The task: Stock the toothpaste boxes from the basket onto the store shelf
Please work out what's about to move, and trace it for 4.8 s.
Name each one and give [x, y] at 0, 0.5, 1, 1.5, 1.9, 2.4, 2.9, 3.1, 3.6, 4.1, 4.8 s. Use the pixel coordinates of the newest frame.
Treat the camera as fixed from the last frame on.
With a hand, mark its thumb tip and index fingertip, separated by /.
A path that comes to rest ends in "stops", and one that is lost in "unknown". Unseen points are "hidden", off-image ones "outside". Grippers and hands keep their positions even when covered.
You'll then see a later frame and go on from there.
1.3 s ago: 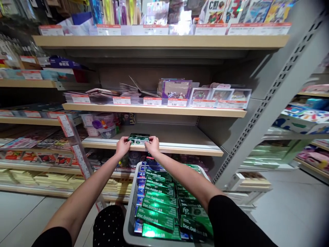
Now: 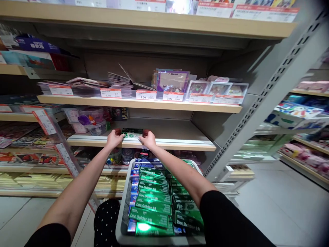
green toothpaste box: hidden [153, 175] [153, 173] [150, 169] [145, 164] [131, 141] [131, 138] [131, 138] [131, 136] stops
left hand: [124, 135]/[121, 131] [137, 168]/[138, 161] [142, 176]/[142, 167] [141, 169]/[140, 164] [135, 163]/[133, 158] [124, 141]/[120, 139] [123, 139]/[121, 137] [123, 138]/[121, 136] [124, 135]/[121, 134] [121, 135]/[118, 131] [143, 189]/[147, 183]
right hand: [140, 137]/[142, 133] [162, 167]/[160, 162] [165, 179]/[167, 177] [162, 169]/[162, 166] [156, 164]/[158, 160] [140, 144]/[143, 140] [139, 140]/[142, 136] [140, 139]/[143, 136] [139, 136]/[141, 134] [142, 135]/[145, 133] [163, 189]/[157, 181]

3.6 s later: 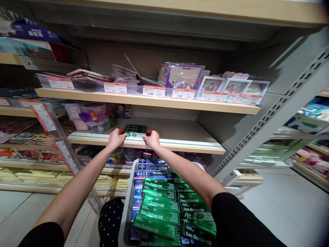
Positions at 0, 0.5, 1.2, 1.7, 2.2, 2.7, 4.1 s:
green toothpaste box: hidden [157, 181] [156, 184] [153, 182] [149, 178] [136, 144] [134, 133]
left hand: [127, 134]/[124, 132] [124, 134]/[121, 130] [148, 194]/[152, 187] [148, 184]/[149, 178] [143, 182]/[142, 176] [128, 144]/[124, 141] [127, 133]/[123, 131]
right hand: [144, 135]/[146, 134] [147, 135]/[150, 132] [170, 194]/[162, 185] [169, 186]/[162, 183] [161, 181]/[158, 173] [145, 147]/[149, 142] [143, 136]/[145, 132]

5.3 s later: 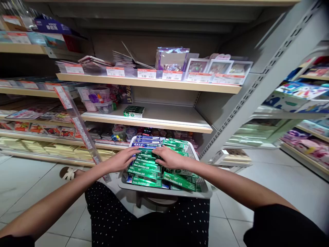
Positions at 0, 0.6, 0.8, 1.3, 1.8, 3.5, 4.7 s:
green toothpaste box: [147, 153] [147, 153] [146, 151] [144, 147] [132, 120] [133, 115] [133, 113]
green toothpaste box: hidden hidden hidden [149, 152] [149, 152] [149, 152] [149, 159]
left hand: [133, 158]/[141, 151] [137, 154]/[140, 150] [138, 153]/[139, 148] [135, 147]/[135, 143] [123, 119]/[121, 117] unknown
right hand: [156, 160]/[151, 155] [156, 154]/[151, 149] [155, 151]/[151, 149] [152, 146]/[148, 142] [138, 119]/[142, 117] [143, 117]/[144, 112] [158, 159]/[153, 157]

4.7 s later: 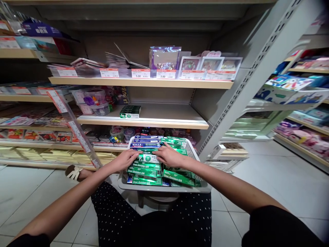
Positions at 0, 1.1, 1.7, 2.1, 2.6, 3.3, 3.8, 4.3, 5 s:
green toothpaste box: [148, 158] [138, 137] [129, 119] [129, 117] [129, 115] stops
left hand: [139, 154]/[144, 152] [129, 137]/[126, 134] [120, 118]/[120, 115] [121, 116]/[121, 114] [123, 115]/[121, 113] [119, 114]/[116, 112] [129, 168]/[135, 152] [135, 155]/[134, 149] [132, 151]/[131, 147]
right hand: [157, 157]/[152, 155] [146, 136]/[146, 130] [136, 119]/[138, 116] [137, 118]/[138, 114] [137, 116]/[138, 114] [139, 117]/[141, 113] [145, 167]/[140, 152] [148, 153]/[148, 148] [150, 147]/[151, 143]

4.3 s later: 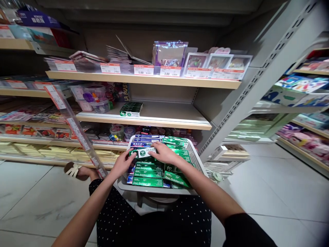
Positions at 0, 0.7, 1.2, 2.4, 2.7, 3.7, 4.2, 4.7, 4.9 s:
green toothpaste box: [143, 152] [143, 149] [135, 132] [130, 115] stops
green toothpaste box: [147, 160] [147, 160] [147, 160] [147, 160] [147, 160] [144, 149] stops
left hand: [136, 155]/[135, 148] [133, 151]/[131, 147] [125, 133]/[122, 129] [123, 113]/[121, 111] [123, 114]/[120, 109] [136, 157]/[134, 148] [133, 156]/[131, 153] [133, 156]/[131, 151] [133, 155]/[131, 150]
right hand: [149, 154]/[149, 149] [151, 148]/[152, 144] [145, 132]/[148, 127] [139, 116]/[140, 113] [137, 116]/[141, 112] [154, 154]/[154, 145] [154, 155]/[154, 145] [154, 155]/[154, 149] [154, 154]/[154, 149]

